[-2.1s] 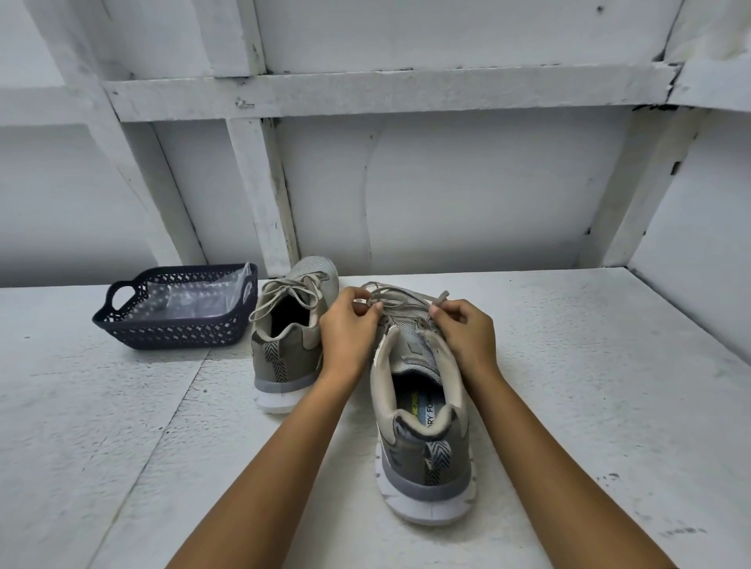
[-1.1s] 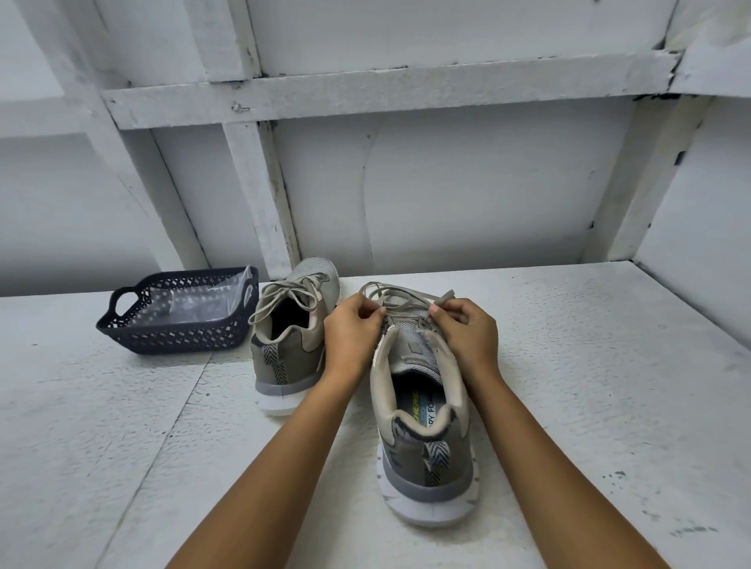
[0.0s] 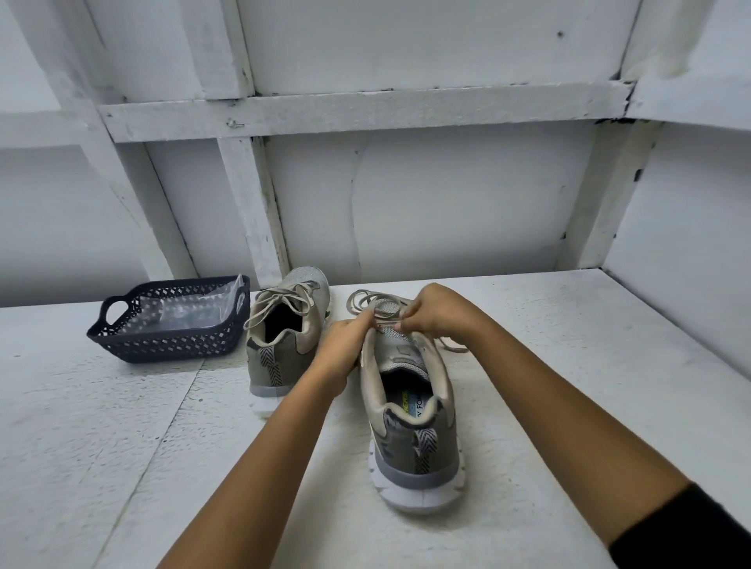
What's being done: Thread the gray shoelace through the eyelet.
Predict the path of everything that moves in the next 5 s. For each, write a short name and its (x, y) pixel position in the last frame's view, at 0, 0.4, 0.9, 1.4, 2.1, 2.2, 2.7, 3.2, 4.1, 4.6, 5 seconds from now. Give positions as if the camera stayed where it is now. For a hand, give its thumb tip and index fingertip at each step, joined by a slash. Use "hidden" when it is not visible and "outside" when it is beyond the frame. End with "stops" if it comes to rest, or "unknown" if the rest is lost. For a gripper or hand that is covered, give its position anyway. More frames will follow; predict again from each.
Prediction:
gray shoelace: (383, 306) (372, 307) (365, 307) (364, 307) (383, 304) (386, 296) (388, 274) (389, 280) (398, 289) (399, 291) (395, 273)
left hand: (379, 315)/(378, 331) (364, 318)/(375, 334) (360, 322)/(374, 335) (362, 323)/(376, 336) (394, 326)/(393, 337) (399, 327)/(390, 335) (402, 322)/(385, 333) (392, 218)/(391, 208) (398, 232)/(409, 231) (405, 233)/(413, 231) (440, 320)/(389, 299)
right hand: (395, 329)/(407, 330) (408, 320)/(408, 323) (388, 309)/(385, 310) (386, 325)/(386, 326) (391, 274)/(392, 280) (389, 251)/(388, 256) (386, 186)/(383, 196) (393, 198)/(388, 201) (403, 215)/(392, 197) (403, 213)/(397, 214) (403, 189)/(395, 196)

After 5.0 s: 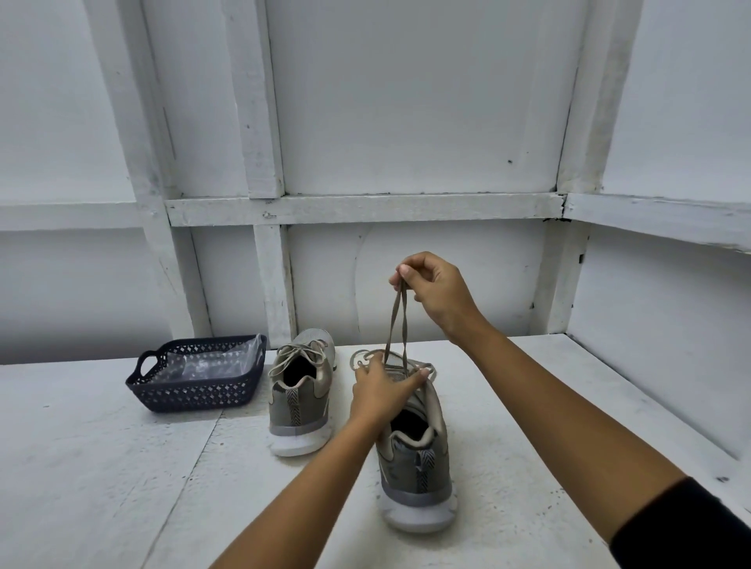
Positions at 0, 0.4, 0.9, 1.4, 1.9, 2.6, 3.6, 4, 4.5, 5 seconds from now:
gray shoelace: (398, 326) (399, 295) (389, 338) (391, 357) (400, 328) (401, 311) (430, 407) (427, 405) (426, 398) (432, 399)
left hand: (431, 367)/(388, 353) (426, 371)/(379, 353) (395, 325)/(398, 326) (397, 347)/(399, 331) (416, 381)/(389, 371) (401, 329)/(395, 316) (390, 373)/(407, 383) (391, 378)/(408, 390) (391, 375)/(407, 388) (394, 354)/(397, 335)
right hand: (403, 267)/(398, 272) (406, 198)/(401, 204) (388, 260)/(371, 259) (389, 350)/(385, 362) (381, 282)/(375, 291) (354, 264)/(345, 267) (421, 379)/(424, 373) (396, 348)/(396, 354) (381, 340)/(379, 346) (394, 369)/(387, 371)

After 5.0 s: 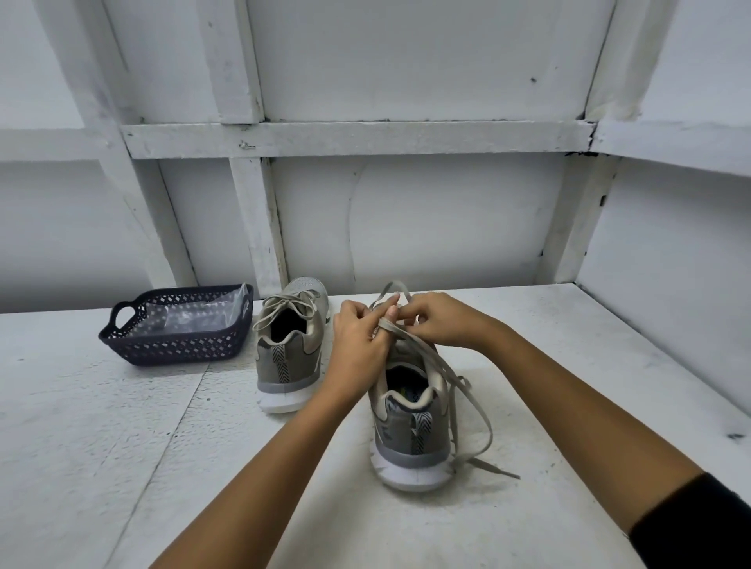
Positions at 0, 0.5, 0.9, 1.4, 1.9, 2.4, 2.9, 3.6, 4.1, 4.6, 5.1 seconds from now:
gray shoelace: (432, 357) (433, 352) (416, 308) (418, 302) (393, 286) (392, 334) (380, 363) (384, 368) (381, 374) (348, 382) (381, 311)
left hand: (392, 308)/(395, 287) (418, 344)/(403, 350) (423, 345)/(390, 358) (393, 296)/(400, 312) (374, 327)/(361, 343) (315, 395)/(323, 398) (394, 314)/(400, 317) (397, 309)/(397, 314) (386, 302)/(393, 307) (366, 339)/(359, 351) (371, 218)/(386, 222)
right hand: (391, 324)/(383, 326) (396, 300)/(385, 303) (378, 237)/(368, 242) (393, 245)/(380, 246) (420, 232)/(405, 236) (411, 253)/(396, 259) (399, 353)/(389, 364) (401, 355)/(389, 372) (390, 366)/(382, 388) (344, 388)/(338, 390) (346, 322)/(349, 304)

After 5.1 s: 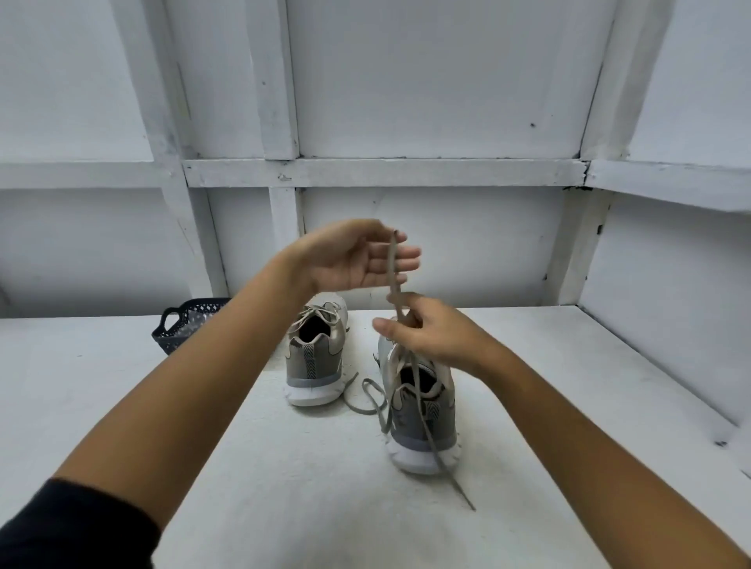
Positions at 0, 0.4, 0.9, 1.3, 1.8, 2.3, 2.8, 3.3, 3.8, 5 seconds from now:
gray shoelace: (399, 311) (435, 321) (422, 315) (435, 317) (428, 334) (424, 337) (425, 337) (413, 332) (389, 350) (371, 309)
left hand: (392, 236)/(405, 239) (416, 248)/(441, 280) (428, 263)/(443, 266) (442, 260)/(452, 269) (416, 329)/(412, 340) (420, 342)/(415, 347) (416, 341)/(417, 348) (378, 306)/(393, 312) (357, 317)/(356, 330) (330, 281)/(335, 288)
right hand: (371, 317)/(373, 305) (465, 226)/(448, 248) (458, 287)/(431, 309) (428, 313)/(419, 318) (429, 335)/(434, 333) (424, 335)/(432, 338) (430, 321)/(421, 341) (429, 337)/(422, 360) (426, 340)/(431, 369) (427, 339)/(424, 364)

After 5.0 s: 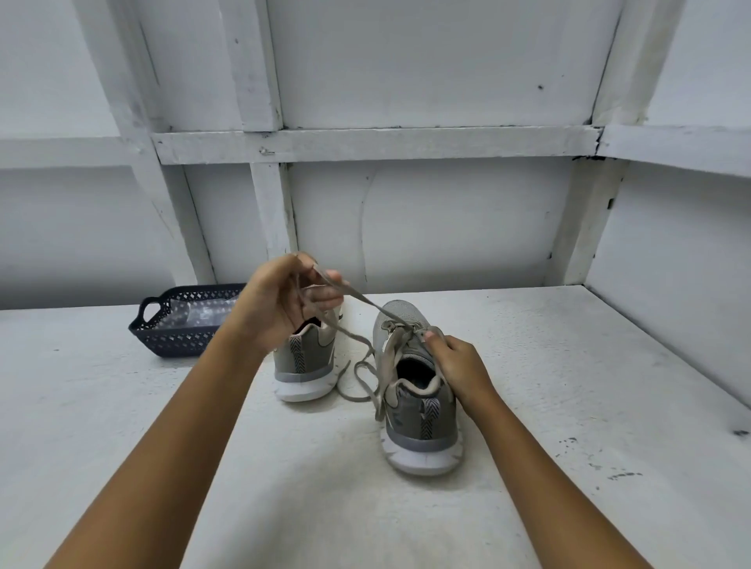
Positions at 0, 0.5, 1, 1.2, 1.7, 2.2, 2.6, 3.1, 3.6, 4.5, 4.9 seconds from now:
gray shoelace: (361, 300) (364, 320) (387, 369) (399, 389) (363, 323) (362, 312) (386, 267) (401, 328) (413, 348) (421, 356) (422, 357)
left hand: (314, 269)/(319, 277) (347, 312)/(346, 316) (378, 366)/(381, 372) (383, 400)/(378, 397) (354, 282)/(349, 293) (348, 237)/(376, 258) (369, 311)/(382, 318) (358, 306)/(366, 303) (378, 323)/(382, 321) stops
right hand: (426, 328)/(422, 355) (420, 337)/(419, 331) (417, 327)/(407, 327) (438, 358)/(410, 365) (428, 327)/(395, 325) (376, 261)/(366, 289) (416, 209)/(400, 223) (393, 309)/(398, 319) (404, 328)/(405, 330) (400, 329)/(391, 325) (401, 329)/(392, 323)

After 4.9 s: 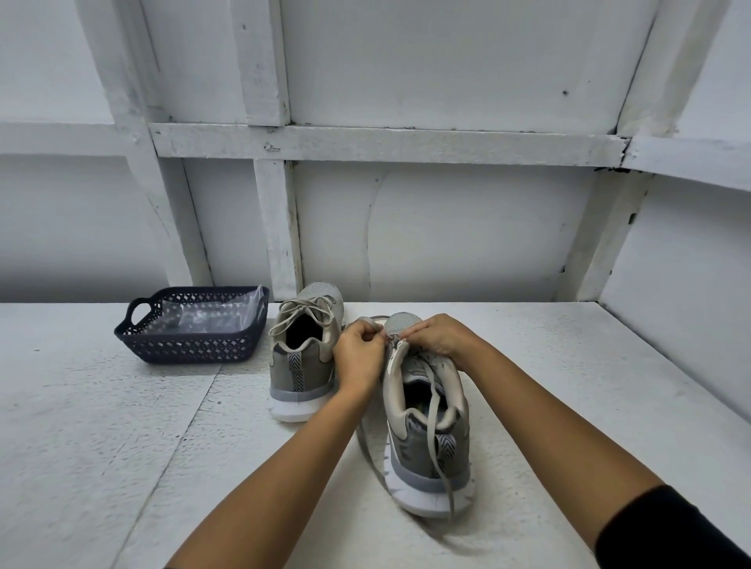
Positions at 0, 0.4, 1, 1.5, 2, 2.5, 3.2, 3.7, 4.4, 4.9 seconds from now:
gray shoelace: (428, 375) (427, 374) (425, 374) (417, 340) (426, 362) (421, 359) (421, 367) (428, 349) (425, 374) (429, 372)
left hand: (382, 333)/(385, 331) (393, 338)/(397, 341) (424, 332)/(423, 347) (394, 337)/(398, 338) (399, 342)/(404, 345) (397, 367)/(410, 365) (401, 369)/(412, 355) stops
right hand: (408, 344)/(398, 338) (404, 344)/(397, 340) (401, 339)/(396, 349) (438, 285)/(438, 286) (454, 323)/(450, 334) (431, 322)/(435, 328) (408, 341)/(418, 348) (450, 307)/(452, 317) (411, 351)/(419, 358) (418, 350)/(421, 355)

